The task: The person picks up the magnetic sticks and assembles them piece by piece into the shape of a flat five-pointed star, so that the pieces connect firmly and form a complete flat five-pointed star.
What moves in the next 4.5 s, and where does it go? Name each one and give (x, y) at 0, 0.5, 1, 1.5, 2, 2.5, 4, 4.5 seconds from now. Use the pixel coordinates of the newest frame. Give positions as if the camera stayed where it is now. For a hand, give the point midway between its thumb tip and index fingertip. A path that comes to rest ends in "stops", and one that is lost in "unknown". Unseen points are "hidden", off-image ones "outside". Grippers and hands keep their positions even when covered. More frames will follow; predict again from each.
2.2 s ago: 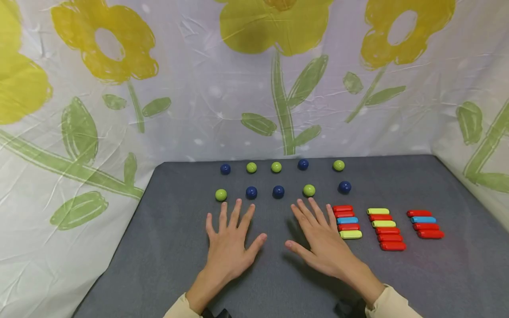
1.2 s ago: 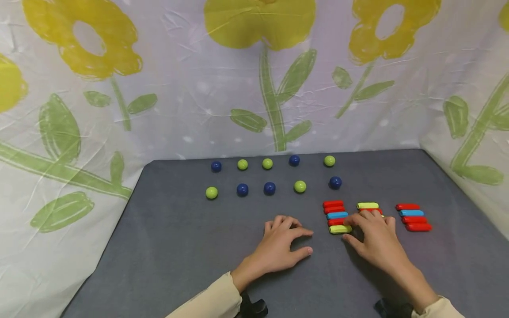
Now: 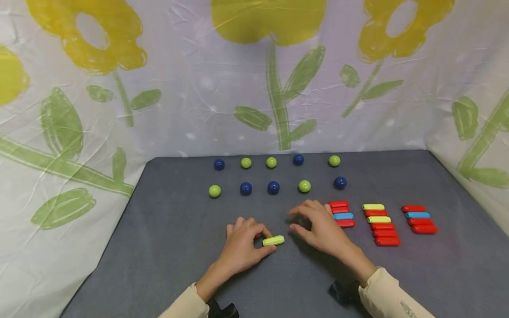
yellow-green magnetic stick: (274, 240) (259, 233) (258, 231) (256, 229) (255, 229) (257, 228) (247, 223) hidden
green ball: (305, 186) (296, 197) (272, 222) (271, 221) (270, 220) (273, 230) (256, 238) (253, 239)
red magnetic stick: (345, 223) (345, 223) (345, 223) (346, 224) (346, 225) (302, 232) (273, 241) (268, 244)
left hand: (268, 243) (255, 235) (253, 233) (251, 230) (250, 229) (250, 228) (261, 237) (262, 243)
right hand: (283, 220) (285, 196) (260, 223) (301, 217) (334, 228) (290, 233) (262, 242) (269, 213)

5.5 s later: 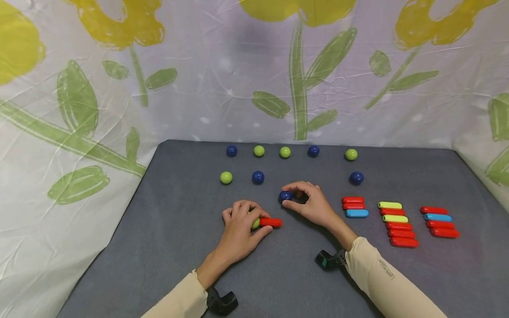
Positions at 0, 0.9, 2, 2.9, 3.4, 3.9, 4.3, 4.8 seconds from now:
yellow-green magnetic stick: hidden hidden (275, 234) (294, 243) (319, 256) (346, 280) (358, 285) (358, 285)
green ball: (255, 223) (256, 219) (290, 224) (305, 231) (320, 240) (338, 251) (346, 255) (345, 255)
red magnetic stick: (270, 223) (273, 219) (290, 208) (298, 210) (309, 221) (322, 244) (329, 250) (329, 250)
dark blue ball: (285, 197) (291, 218) (290, 194) (295, 199) (297, 210) (305, 235) (310, 244) (309, 243)
left hand: (265, 222) (263, 217) (275, 233) (278, 224) (278, 214) (311, 201) (336, 197) (339, 199)
right hand: (277, 197) (280, 218) (289, 200) (290, 202) (297, 215) (311, 242) (318, 249) (317, 249)

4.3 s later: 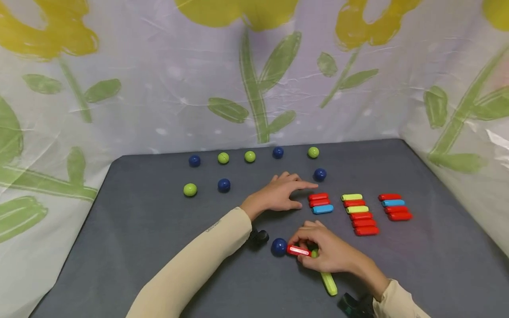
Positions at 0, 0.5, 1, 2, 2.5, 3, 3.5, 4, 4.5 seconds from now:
yellow-green magnetic stick: (328, 282) (328, 281) (328, 281) (294, 260) (283, 256) (272, 261) (267, 270) (262, 273) (260, 269)
green ball: (315, 254) (315, 254) (315, 253) hidden hidden (278, 244) (279, 253) (277, 257) (276, 256)
red magnetic stick: (299, 251) (299, 251) (299, 251) (280, 225) (272, 222) (268, 222) (272, 238) stops
dark blue ball: (279, 247) (278, 247) (278, 247) (266, 217) (258, 213) (261, 212) (266, 218) (269, 218) (272, 217)
red magnetic stick: (318, 196) (317, 198) (311, 200) (240, 218) (242, 218) (243, 214) (249, 215) (253, 215) (255, 213)
left hand: (302, 196) (306, 198) (303, 199) (233, 220) (235, 219) (236, 213) (241, 214) (236, 209) (220, 187)
right hand: (288, 252) (287, 251) (287, 251) (267, 225) (258, 221) (260, 218) (252, 216) (246, 216) (248, 214)

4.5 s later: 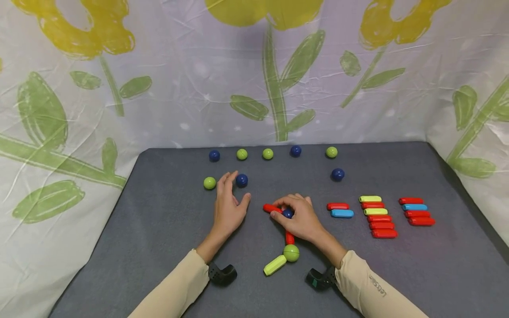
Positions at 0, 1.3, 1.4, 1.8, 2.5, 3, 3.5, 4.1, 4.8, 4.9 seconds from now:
yellow-green magnetic stick: (275, 265) (275, 265) (275, 265) (275, 265) (277, 270) (303, 300) (284, 284) (274, 263) (247, 221) (246, 219)
green ball: (291, 253) (291, 253) (291, 253) (291, 253) (293, 258) (317, 282) (304, 277) (293, 263) (251, 237) (248, 236)
red magnetic stick: (289, 237) (289, 237) (289, 237) (289, 237) (291, 241) (312, 264) (307, 258) (302, 249) (269, 243) (265, 242)
dark blue ball: (288, 214) (288, 213) (288, 213) (289, 213) (290, 216) (304, 237) (309, 232) (299, 239) (287, 248) (284, 249)
red magnetic stick: (272, 208) (274, 208) (274, 208) (274, 208) (274, 211) (287, 233) (296, 223) (301, 215) (293, 229) (290, 231)
dark blue ball: (242, 180) (259, 201) (259, 201) (259, 201) (260, 204) (269, 229) (282, 213) (292, 203) (296, 213) (294, 214)
left hand: (238, 182) (258, 199) (258, 199) (258, 199) (259, 196) (286, 199) (274, 200) (277, 253) (243, 213) (237, 208)
right hand: (265, 209) (266, 209) (266, 209) (266, 208) (266, 213) (278, 234) (284, 222) (294, 202) (289, 209) (288, 212)

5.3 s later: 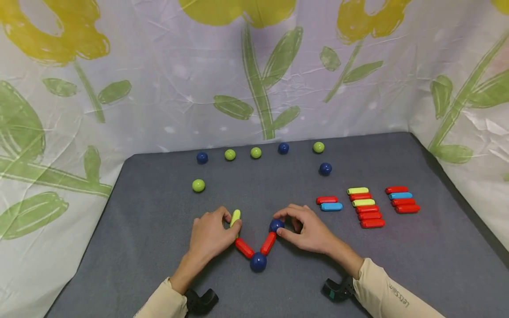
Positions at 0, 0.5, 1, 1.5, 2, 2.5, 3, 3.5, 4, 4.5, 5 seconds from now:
yellow-green magnetic stick: (235, 218) (238, 212) (235, 209) (234, 208) (233, 209) (234, 208) (236, 209) (232, 208) (232, 207) (234, 208) (225, 209)
green ball: (235, 231) (230, 224) (226, 219) (223, 219) (223, 219) (223, 218) (225, 219) (222, 218) stops
red magnetic stick: (245, 248) (241, 245) (234, 242) (231, 240) (229, 242) (228, 241) (227, 243) (226, 241) stops
dark blue ball: (258, 261) (247, 258) (241, 255) (238, 254) stops
red magnetic stick: (269, 243) (262, 243) (255, 241) (253, 240) (253, 240) (253, 240) (253, 240) (253, 240) (253, 240) (253, 240) (250, 234)
dark blue ball: (277, 226) (274, 229) (269, 228) (266, 229) (266, 229) (266, 229) (266, 229) (266, 229) (266, 229) (266, 229) (259, 220)
red magnetic stick: (327, 200) (327, 200) (315, 199) (311, 199) (308, 199) (308, 199) (308, 199) (304, 198) (301, 198) (257, 201) (247, 197)
dark blue ball: (324, 169) (324, 169) (324, 169) (324, 169) (315, 172) (268, 190) (245, 197) (240, 196) (240, 195) (242, 196) (231, 195)
left hand: (229, 221) (233, 215) (230, 210) (229, 210) (227, 212) (228, 211) (230, 211) (227, 209) (226, 209) (227, 210) (222, 204)
right hand: (270, 221) (304, 197) (303, 198) (294, 184) (307, 171) (260, 191) (239, 197) (275, 192) (291, 200) (250, 203) (252, 207)

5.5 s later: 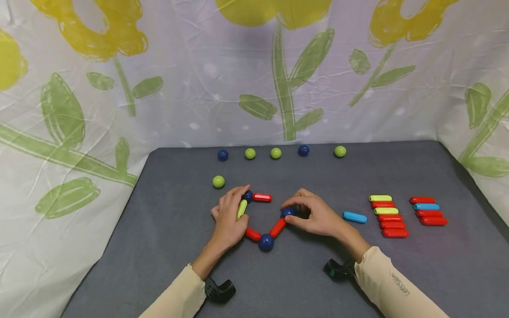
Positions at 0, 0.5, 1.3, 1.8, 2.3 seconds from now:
yellow-green magnetic stick: (242, 208) (239, 232) (243, 238) (240, 236) (228, 236)
green ball: (238, 231) (238, 245) (244, 253) (242, 252) (228, 252)
red magnetic stick: (252, 234) (256, 248) (253, 252) stops
dark blue ball: (266, 242) (275, 252) stops
dark blue ball: (288, 213) (286, 217) (273, 216) stops
red magnetic stick: (262, 198) (256, 208) (257, 211) (253, 210) (244, 211)
dark blue ball: (247, 195) (238, 210) (242, 215) (236, 213) (227, 213)
light blue magnetic stick: (355, 217) (355, 217) (298, 201) hidden hidden
left hand: (242, 200) (248, 207) (253, 212) (248, 212) (240, 214)
right hand: (278, 212) (329, 216) (286, 201) (274, 184) (220, 179)

